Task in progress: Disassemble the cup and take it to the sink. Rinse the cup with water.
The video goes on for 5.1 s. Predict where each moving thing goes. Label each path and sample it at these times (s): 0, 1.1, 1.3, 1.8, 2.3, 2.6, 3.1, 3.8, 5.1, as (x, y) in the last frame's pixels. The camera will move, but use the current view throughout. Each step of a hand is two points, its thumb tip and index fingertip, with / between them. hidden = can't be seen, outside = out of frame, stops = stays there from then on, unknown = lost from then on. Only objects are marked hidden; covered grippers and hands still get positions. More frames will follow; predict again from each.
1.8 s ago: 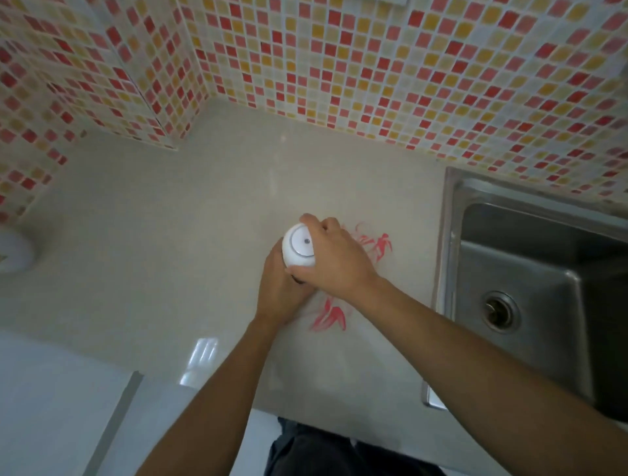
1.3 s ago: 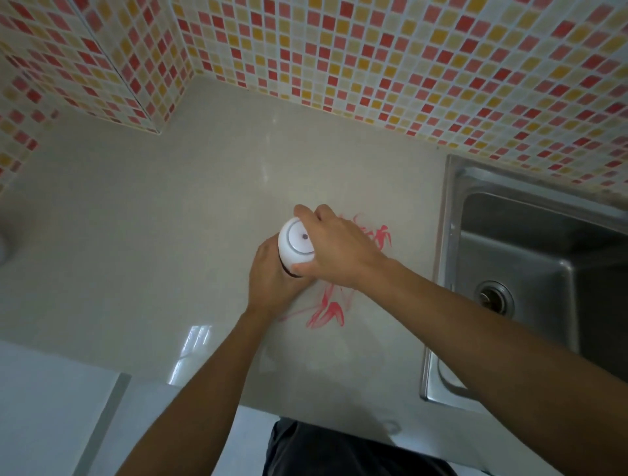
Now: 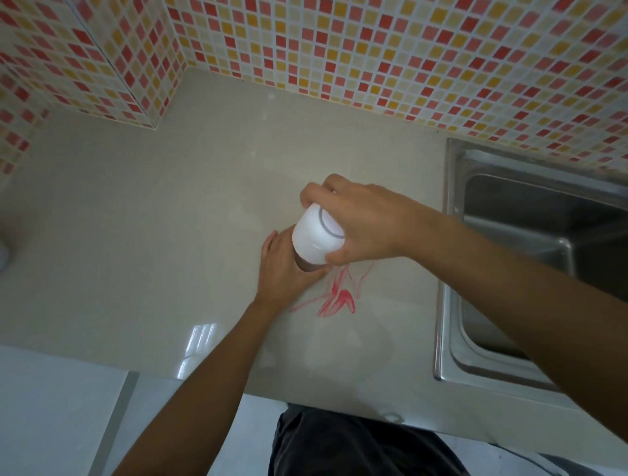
white plastic cup top: (318, 236) (419, 262) (412, 259) stops
clear plastic cup: (306, 264) (337, 259) (356, 294) (535, 356) (554, 319) (542, 314) (547, 307) (591, 297) outside
left hand: (333, 263)/(309, 231) (367, 281)/(327, 240) (385, 313)/(354, 271) (561, 384)/(528, 332) (556, 340)/(548, 301) (528, 331)/(541, 294) (513, 327)/(558, 288) (581, 311)/(594, 274) outside
right hand: (329, 256)/(308, 204) (405, 295)/(431, 244) (439, 301)/(465, 259) (585, 370)/(596, 345) (596, 365)/(601, 342) (594, 364)/(599, 341) (593, 364)/(598, 341) outside outside

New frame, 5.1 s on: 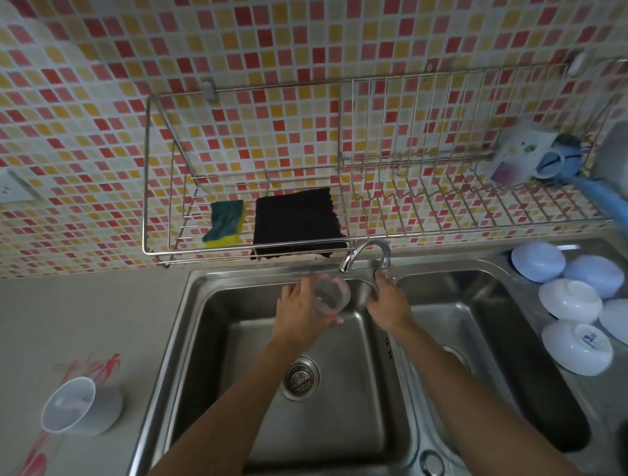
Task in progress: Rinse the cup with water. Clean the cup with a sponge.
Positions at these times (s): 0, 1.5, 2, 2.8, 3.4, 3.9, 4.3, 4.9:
clear plastic cup: (329, 295) (347, 295) (348, 299) (319, 343) (302, 358) (278, 364) (212, 351) (168, 346)
yellow and green sponge: (225, 223) (225, 223) (225, 223) (225, 223) (225, 223) (225, 223) (225, 223) (214, 215)
left hand: (342, 321)/(318, 276) (366, 320)/(342, 285) (366, 324)/(344, 286) (327, 362)/(312, 323) (300, 375)/(296, 330) (280, 380)/(274, 336) (221, 365)/(203, 328) (174, 367)/(158, 323)
right hand: (368, 293)/(374, 267) (370, 299)/(367, 286) (389, 280)/(387, 278) (383, 368)/(389, 335) (385, 354)/(391, 322) (363, 371)/(372, 332) (262, 295)/(263, 273) (199, 234)/(219, 208)

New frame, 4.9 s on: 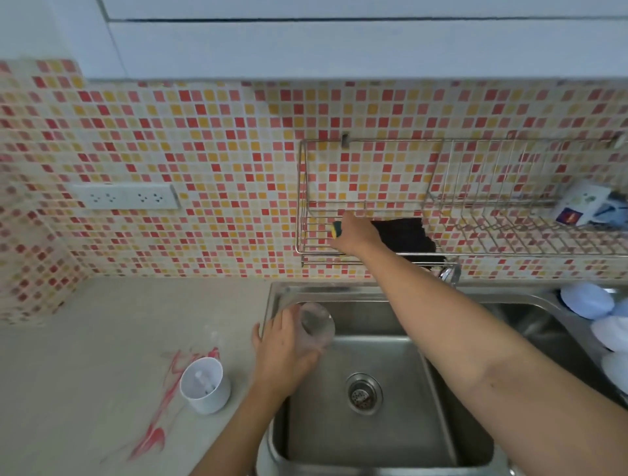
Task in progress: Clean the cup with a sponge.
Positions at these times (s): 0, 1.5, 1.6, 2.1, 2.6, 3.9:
clear plastic cup: (313, 326) (352, 338) (352, 341) (356, 339) (354, 337) (363, 328)
yellow and green sponge: (337, 230) (376, 369) (375, 366) (369, 351) (367, 354) (370, 343)
left hand: (319, 343)/(304, 308) (347, 363)/(352, 314) (347, 365)/(353, 316) (359, 377)/(361, 315) (351, 363)/(360, 315) (368, 364)/(369, 305)
right hand: (326, 243)/(340, 225) (372, 364)/(360, 352) (374, 368)/(362, 356) (376, 357)/(373, 353) (379, 362)/(363, 350) (380, 344)/(377, 344)

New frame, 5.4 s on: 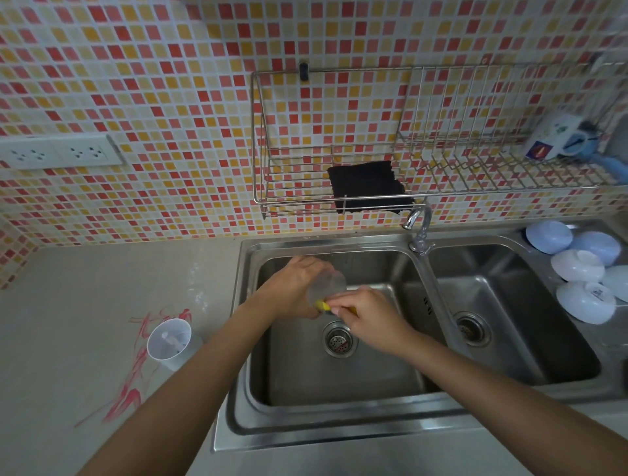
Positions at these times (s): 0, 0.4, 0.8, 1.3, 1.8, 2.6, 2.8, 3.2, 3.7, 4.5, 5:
clear plastic cup: (326, 290) (324, 286) (326, 281) (324, 286) (324, 278) (321, 286) (324, 293) (326, 283) (325, 264) (326, 291) (325, 273)
yellow and green sponge: (327, 306) (330, 304) (335, 291) (335, 295) (328, 298) (334, 291) (333, 301) (338, 292) (333, 288) (334, 295) (339, 280)
left hand: (324, 313)/(331, 266) (321, 307)/(329, 260) (325, 310)/(333, 257) (325, 312)/(338, 265) (328, 309)/(324, 257) (323, 315)/(334, 267) (325, 320)/(336, 273) (330, 313)/(340, 268) (329, 293)/(328, 243) (331, 322)/(341, 271) (333, 309)/(335, 253)
right hand: (335, 308)/(321, 302) (333, 309)/(323, 299) (354, 305)/(338, 292) (349, 317)/(336, 303) (338, 307)/(323, 295) (355, 303)/(330, 295) (356, 318)/(330, 309) (358, 309)/(341, 301) (336, 284)/(325, 277) (349, 308)/(331, 303) (359, 293)/(344, 291)

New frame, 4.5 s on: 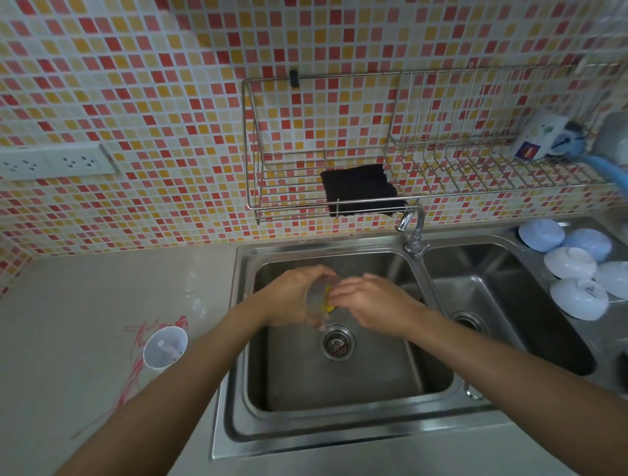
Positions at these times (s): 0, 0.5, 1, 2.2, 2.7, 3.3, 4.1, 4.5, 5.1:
clear plastic cup: (321, 295) (319, 277) (316, 280) (323, 280) (319, 276) (333, 277) (356, 284) (356, 287) (355, 275)
yellow and green sponge: (329, 298) (333, 284) (325, 286) (334, 282) (323, 291) (351, 292) (368, 286) (375, 298) (372, 282)
left hand: (326, 326)/(336, 274) (328, 313)/(329, 256) (320, 310)/(326, 255) (330, 309)/(336, 254) (332, 309)/(320, 253) (332, 302)/(338, 257) (361, 308)/(358, 266) (362, 309)/(359, 269) (369, 301)/(352, 262)
right hand: (344, 311)/(326, 307) (354, 296)/(338, 294) (348, 296)/(324, 292) (362, 302)/(335, 292) (337, 301)/(323, 291) (357, 294)/(339, 286) (392, 302)/(369, 292) (377, 300)/(362, 292) (379, 292)/(368, 280)

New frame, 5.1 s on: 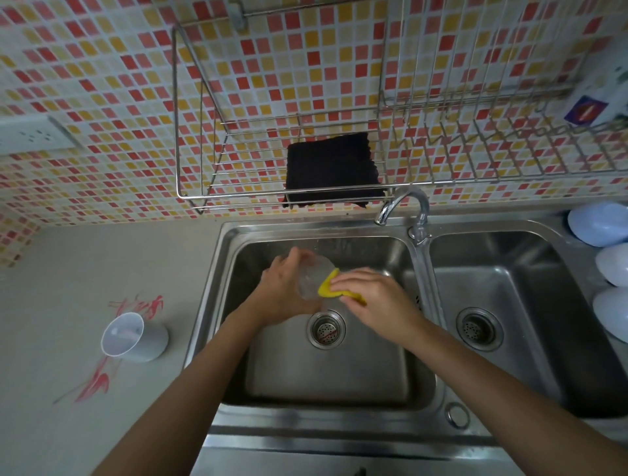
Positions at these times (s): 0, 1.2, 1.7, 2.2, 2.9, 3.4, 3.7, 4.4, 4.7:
clear plastic cup: (316, 277) (302, 300) (260, 295) (238, 289) (257, 283) (291, 282) (302, 277) (349, 275) (358, 270)
yellow and green sponge: (334, 288) (318, 313) (276, 294) (251, 300) (267, 295) (304, 288) (351, 289) (428, 292) (433, 280)
left hand: (327, 310)/(315, 259) (303, 329)/(310, 274) (263, 330)/(273, 269) (243, 327)/(247, 269) (257, 318)/(266, 258) (292, 315)/(297, 256) (308, 311)/(305, 250) (354, 307)/(345, 255) (367, 297)/(356, 247)
right hand: (342, 299)/(328, 285) (328, 331)/(307, 316) (293, 310)/(273, 299) (266, 322)/(245, 306) (281, 316)/(262, 299) (319, 304)/(303, 288) (354, 298)/(339, 283) (426, 291)/(419, 265) (432, 277)/(430, 255)

